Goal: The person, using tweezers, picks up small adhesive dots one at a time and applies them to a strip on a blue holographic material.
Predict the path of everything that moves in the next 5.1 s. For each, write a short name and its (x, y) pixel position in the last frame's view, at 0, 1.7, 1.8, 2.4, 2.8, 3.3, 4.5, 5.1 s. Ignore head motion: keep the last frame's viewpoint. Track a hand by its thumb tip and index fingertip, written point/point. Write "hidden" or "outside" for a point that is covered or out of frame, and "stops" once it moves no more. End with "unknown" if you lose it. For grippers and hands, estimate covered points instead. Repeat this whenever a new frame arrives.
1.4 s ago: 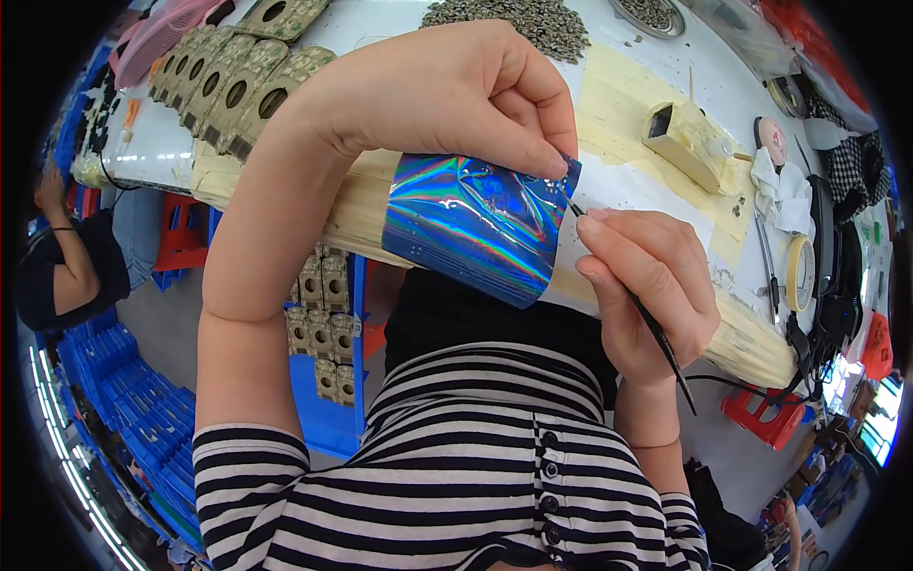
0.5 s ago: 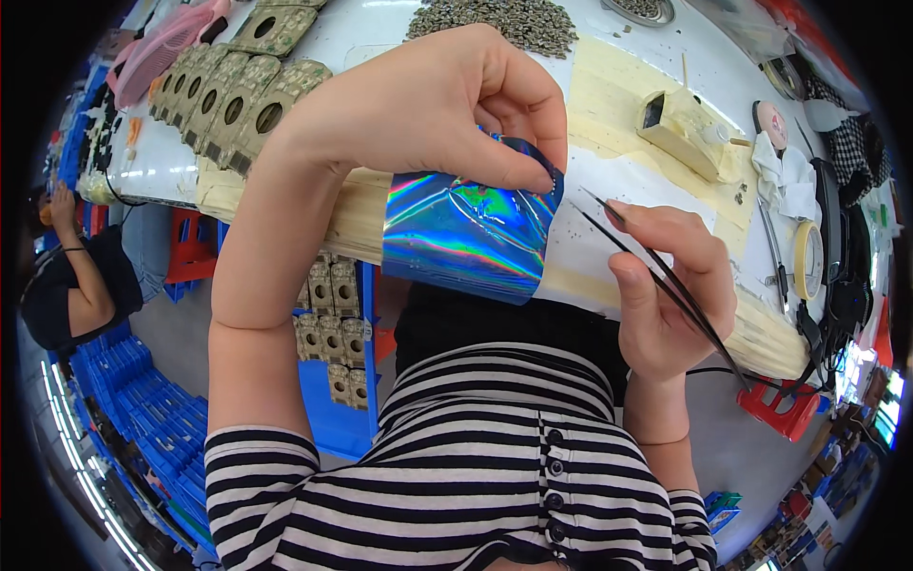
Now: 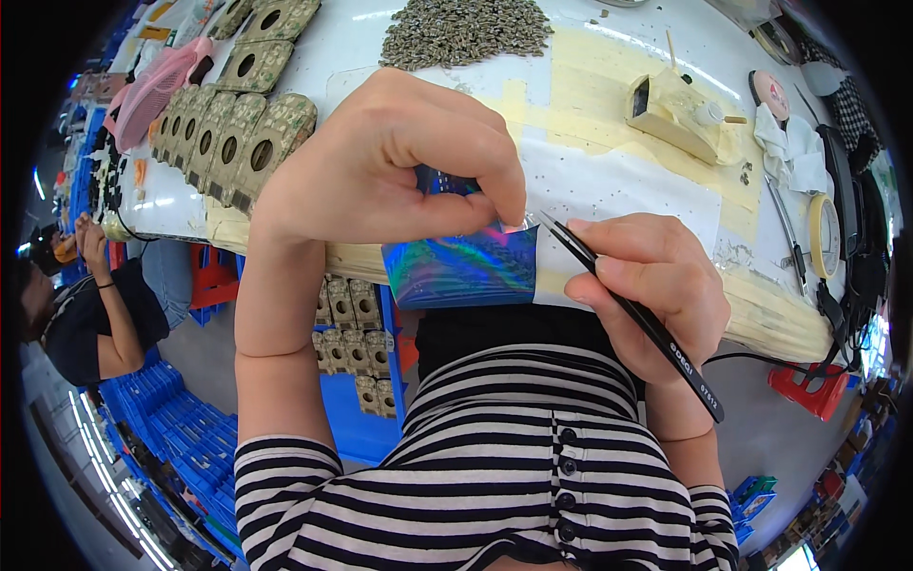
blue holographic sticker sheet: (462, 250) (458, 261) (456, 263) (458, 273) (460, 259) (448, 260) (457, 237) (458, 242)
black tweezers: (638, 311) (665, 253) (665, 253) (676, 258) (691, 274) (700, 287) (661, 318) (649, 305)
left hand: (485, 212)/(508, 217) (488, 224)/(505, 231) (488, 228)/(504, 235) (488, 239)/(495, 248) (494, 224)/(511, 225) (483, 233)/(485, 218) (512, 198)/(526, 174) (524, 192)/(528, 184)
right hand: (550, 288)/(608, 269) (586, 223)/(610, 230) (587, 223)/(610, 230) (600, 222)/(627, 227) (625, 244)/(654, 237) (643, 269)/(661, 230) (582, 315)/(613, 234) (561, 272)/(589, 248)

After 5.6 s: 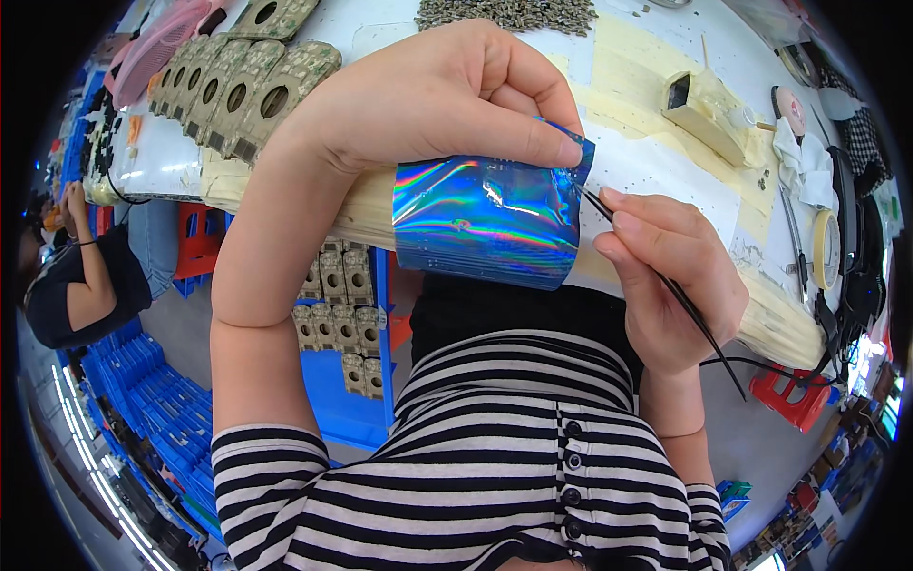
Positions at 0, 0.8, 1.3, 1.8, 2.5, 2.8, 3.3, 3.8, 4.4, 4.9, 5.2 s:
blue holographic sticker sheet: (489, 211) (488, 210) (484, 212) (484, 212) (484, 213) (481, 217) (477, 222) (479, 219) (467, 240) (468, 241) (466, 233)
black tweezers: (669, 284) (692, 279) (677, 281) (671, 286) (663, 293) (671, 283) (680, 256) (692, 267) (707, 224) (715, 222) (736, 251)
left hand: (573, 165)/(568, 161) (557, 180)/(561, 166) (514, 177)/(548, 183) (498, 181)/(533, 184) (498, 181)/(539, 184) (503, 189)/(539, 193) (528, 206)/(551, 192) (545, 196)/(557, 185) (526, 231)/(536, 220) (527, 236)/(538, 225) (523, 222)/(535, 211)
right hand: (582, 243)/(614, 220) (603, 241)/(640, 225) (598, 248)/(628, 229) (590, 253)/(618, 230) (580, 260)/(604, 234) (592, 246)/(617, 228) (600, 218)/(623, 214) (609, 232)/(641, 221) (633, 199)/(638, 194) (653, 196)/(651, 190) (677, 219)/(677, 213)

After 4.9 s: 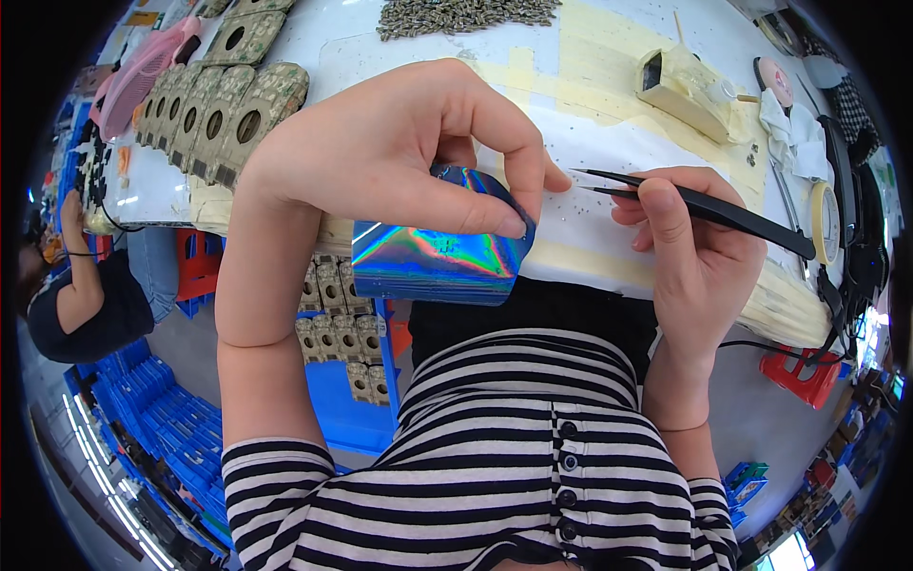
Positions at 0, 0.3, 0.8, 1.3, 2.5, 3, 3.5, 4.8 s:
blue holographic sticker sheet: (442, 247) (440, 239) (459, 211) (460, 212) (460, 217) (473, 232) (470, 236) (466, 242)
black tweezers: (700, 204) (726, 233) (667, 286) (648, 276) (687, 254) (675, 272) (689, 232) (689, 232)
left hand: (502, 237)/(513, 224) (497, 222)/(509, 210) (525, 165)/(531, 155) (528, 169)/(531, 161) (505, 179)/(526, 170) (474, 193)/(519, 202) (475, 205)/(515, 209) (481, 214)/(514, 218)
right hand: (633, 183)/(631, 177) (659, 205)/(660, 198) (588, 267)/(616, 235) (564, 244)/(585, 217) (619, 233)/(634, 208) (593, 247)/(613, 219) (624, 229)/(656, 207) (629, 222)/(654, 213)

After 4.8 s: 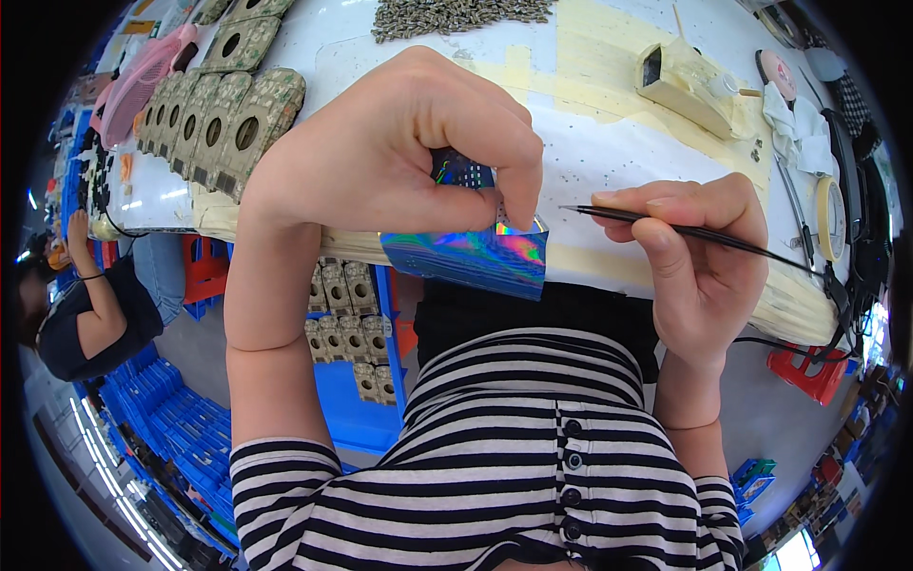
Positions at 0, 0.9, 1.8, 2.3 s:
blue holographic sticker sheet: (466, 244) (464, 251) (465, 252) (438, 254)
black tweezers: (692, 231) (678, 256) (725, 213) (669, 254)
left hand: (481, 215)/(515, 220) (476, 213)/(511, 225) (474, 206)/(497, 223) (460, 230)/(463, 227)
right hand: (631, 222)/(657, 212) (595, 233)/(632, 212) (666, 182)/(688, 199) (607, 250)/(628, 218)

